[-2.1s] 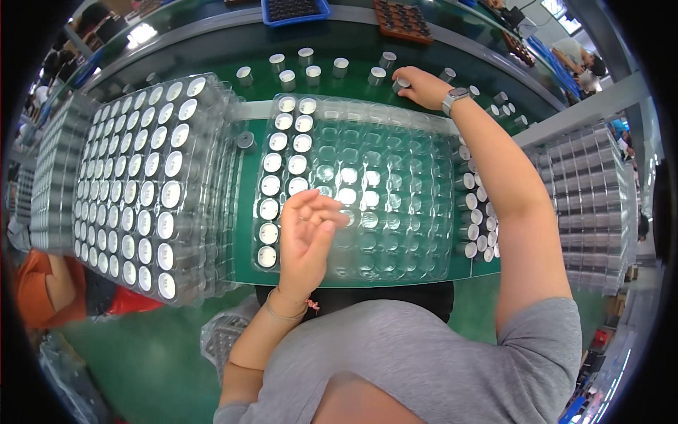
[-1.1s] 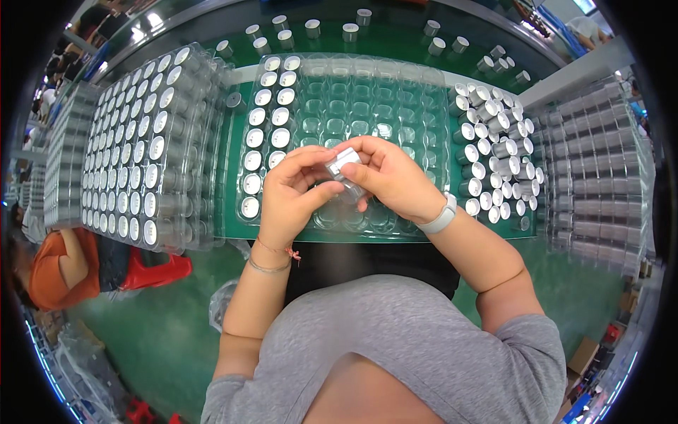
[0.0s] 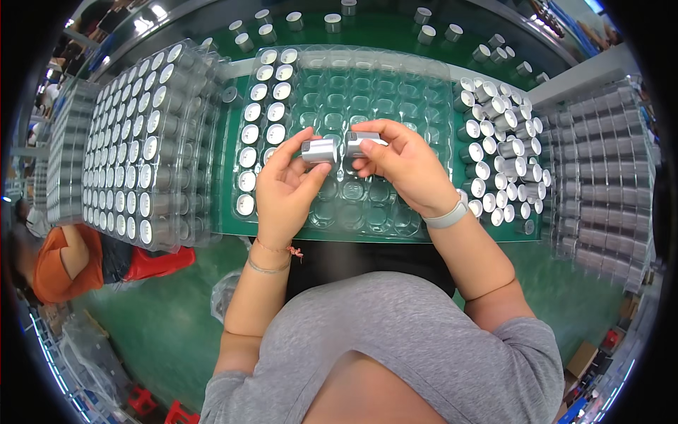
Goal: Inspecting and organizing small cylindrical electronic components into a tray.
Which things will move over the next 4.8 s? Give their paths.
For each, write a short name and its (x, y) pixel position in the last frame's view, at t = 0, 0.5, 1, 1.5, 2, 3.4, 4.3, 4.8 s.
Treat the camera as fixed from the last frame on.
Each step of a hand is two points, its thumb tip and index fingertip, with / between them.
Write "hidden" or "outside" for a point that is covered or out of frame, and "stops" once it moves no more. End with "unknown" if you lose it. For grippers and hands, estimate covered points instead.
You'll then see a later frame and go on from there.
silver cylindrical component: (319, 151) (327, 155) (326, 155) (326, 154) (322, 159) (298, 155) (322, 161) (322, 158)
silver cylindrical component: (363, 144) (360, 148) (359, 151) (359, 151) (363, 151) (367, 140) (350, 156) (350, 153)
left hand: (325, 166)/(314, 129) (332, 169)/(325, 136) (333, 169)/(325, 138) (332, 168)/(324, 136) (324, 169)/(317, 142) (286, 143)/(302, 123) (339, 179)/(312, 129) (341, 177)/(312, 129)
right hand: (364, 144)/(353, 130) (360, 159)/(350, 133) (359, 165)/(348, 137) (358, 165)/(346, 137) (360, 155)/(354, 135) (365, 144)/(353, 125) (354, 180)/(340, 139) (352, 177)/(338, 138)

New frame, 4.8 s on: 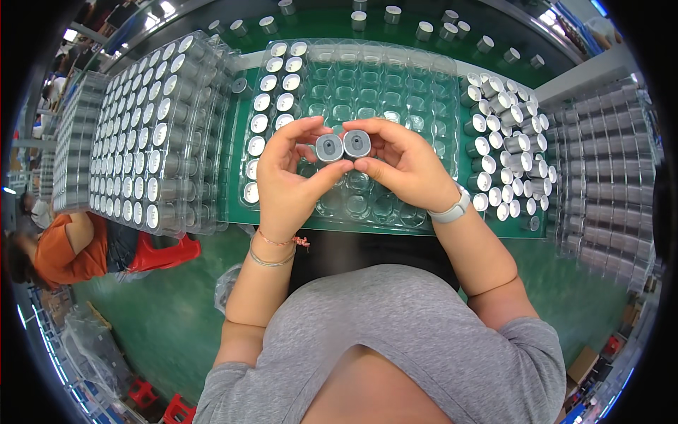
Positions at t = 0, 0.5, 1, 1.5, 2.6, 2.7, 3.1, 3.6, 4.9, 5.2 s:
silver cylindrical component: (329, 147) (330, 146) (316, 145) (326, 141) (339, 146) (339, 146) (339, 143) (306, 139) (263, 130) (291, 90)
silver cylindrical component: (357, 143) (358, 145) (386, 133) (364, 138) (368, 142) (367, 143) (367, 139) (369, 126) (326, 49) (326, 49)
left hand: (348, 166)/(320, 118) (346, 163)/(321, 119) (321, 144)/(320, 114) (339, 160)/(327, 117) (349, 165)/(330, 115) (348, 164)/(329, 114) (350, 163)/(327, 112) (307, 154)/(282, 119) (267, 144)/(250, 123) (286, 140)/(253, 109)
right hand: (358, 167)/(345, 128) (359, 170)/(347, 129) (367, 152)/(366, 122) (363, 158)/(354, 118) (362, 168)/(360, 125) (362, 168)/(360, 124) (362, 166)/(358, 123) (368, 135)/(360, 106) (314, 70)/(302, 42) (300, 96)/(298, 75)

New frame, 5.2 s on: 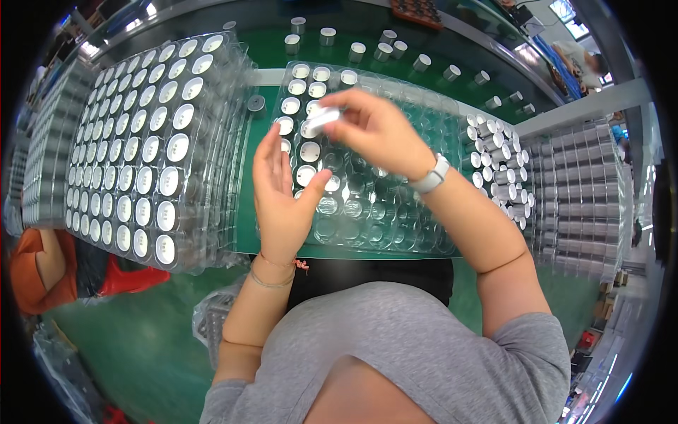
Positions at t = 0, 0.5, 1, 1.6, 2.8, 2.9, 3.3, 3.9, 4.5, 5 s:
silver cylindrical component: (323, 118) (336, 106) (348, 96) stops
silver cylindrical component: hidden hidden hidden (364, 13) hidden hidden hidden (404, 81) (474, 133) hidden
silver cylindrical component: hidden hidden (370, 42) hidden hidden hidden hidden (377, 105) (446, 146) hidden
right hand: (332, 125)/(328, 103) (339, 121)/(346, 82) (365, 51)/(366, 35) (356, 26)/(368, 17) (329, 149)/(334, 141) (319, 136)/(326, 123) (328, 112)/(343, 109) (447, 305)/(460, 296) (431, 322)/(425, 316) (347, 300)/(347, 298)

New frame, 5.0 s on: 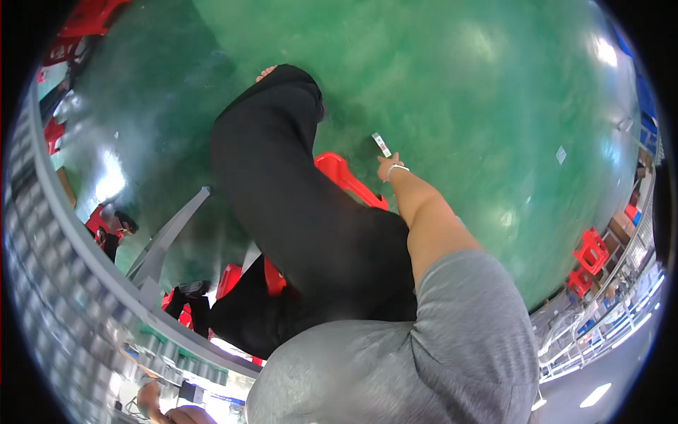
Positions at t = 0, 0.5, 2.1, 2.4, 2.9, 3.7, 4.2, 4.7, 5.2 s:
silver cylindrical component: hidden hidden (291, 411) (291, 411) (292, 410) (290, 413) (274, 411) (252, 399) (258, 402)
silver cylindrical component: hidden hidden (301, 412) (302, 413) (302, 412) (299, 410) (287, 412) (281, 404) (274, 404)
small white lighter-like stick: (381, 145) (401, 134) hidden (285, 318) hidden hidden hidden hidden hidden
left hand: (157, 422)/(148, 408) (107, 337)/(109, 316) (295, 415)/(285, 407) (295, 414)/(285, 408) (295, 412)/(284, 406) (293, 415)/(286, 411) (276, 411)/(270, 409) (276, 400)/(263, 403) (279, 401)/(271, 407)
right hand: (382, 167)/(381, 158) (391, 153)/(394, 144) (292, 328)/(277, 307) (296, 332)/(276, 310) (311, 303)/(291, 292) (262, 242)/(248, 237) (242, 382)/(234, 376) (256, 401)/(245, 396) (262, 402)/(254, 401)

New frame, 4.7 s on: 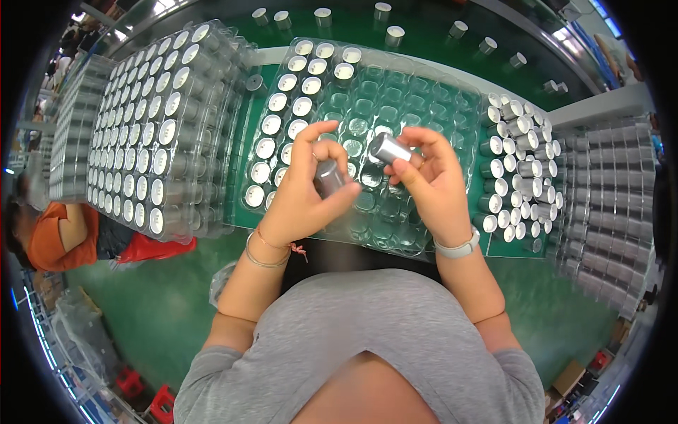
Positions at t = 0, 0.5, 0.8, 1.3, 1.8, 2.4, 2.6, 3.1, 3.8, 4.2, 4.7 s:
silver cylindrical component: (391, 149) (383, 159) (387, 165) (378, 174) (379, 179) (384, 168) (387, 161) (381, 173) (371, 178) (371, 180) (375, 184)
silver cylindrical component: (329, 178) (341, 167) (345, 170) (345, 174) (343, 178) (340, 168) (333, 162) (320, 170) (336, 174) (337, 177) (339, 182)
left hand: (355, 190)/(348, 134) (343, 188)/(324, 139) (349, 192)/(337, 139) (349, 193)/(344, 155) (349, 197)/(344, 160) (349, 189)/(344, 138) (348, 182)/(335, 126) (335, 178)/(329, 139) (358, 194)/(340, 153) (360, 198)/(341, 157) (359, 202)/(348, 162)
right hand: (394, 167)/(398, 133) (386, 177)/(381, 139) (384, 182)/(381, 144) (378, 190)/(374, 156) (378, 194)/(373, 163) (380, 190)/(374, 150) (383, 182)/(384, 145) (384, 186)/(377, 150) (373, 196)/(367, 163) (373, 199)/(367, 165) (375, 197)/(372, 171)

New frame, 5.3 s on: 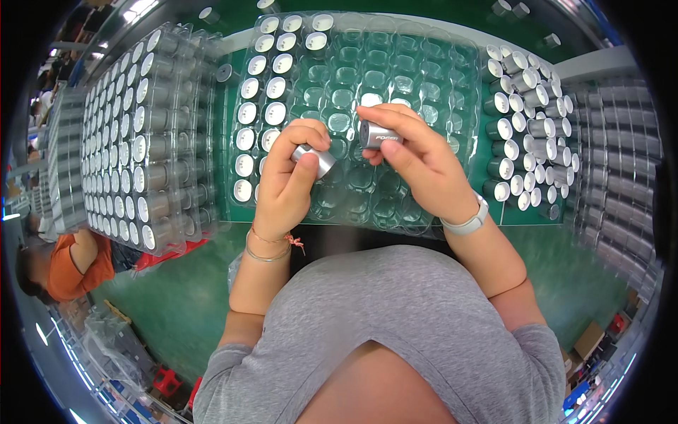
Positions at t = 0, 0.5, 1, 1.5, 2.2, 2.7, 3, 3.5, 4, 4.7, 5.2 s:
silver cylindrical component: (380, 136) (375, 141) (378, 158) (378, 161) (370, 149) (377, 137) (373, 144) (362, 144) (316, 61) (306, 64) (297, 67)
silver cylindrical component: (315, 160) (338, 156) (348, 160) (348, 160) (340, 149) (338, 145) (330, 149) (325, 152) (286, 142) (287, 142) (310, 98)
left hand: (317, 161)/(323, 132) (349, 176)/(321, 116) (355, 177)/(343, 135) (354, 183)/(339, 133) (338, 148)/(338, 129) (338, 166)/(322, 116) (328, 169)/(319, 125) (324, 173)/(316, 134) (295, 162)/(271, 128) (298, 165)/(273, 130) (284, 155)/(254, 115)
right hand: (382, 150)/(365, 106) (374, 166)/(368, 117) (362, 175)/(366, 140) (361, 180)/(366, 144) (363, 163)/(359, 134) (374, 157)/(373, 107) (377, 161)/(366, 126) (370, 165)/(360, 122) (326, 73)/(314, 42) (314, 100)/(314, 49) (318, 116)/(308, 86)

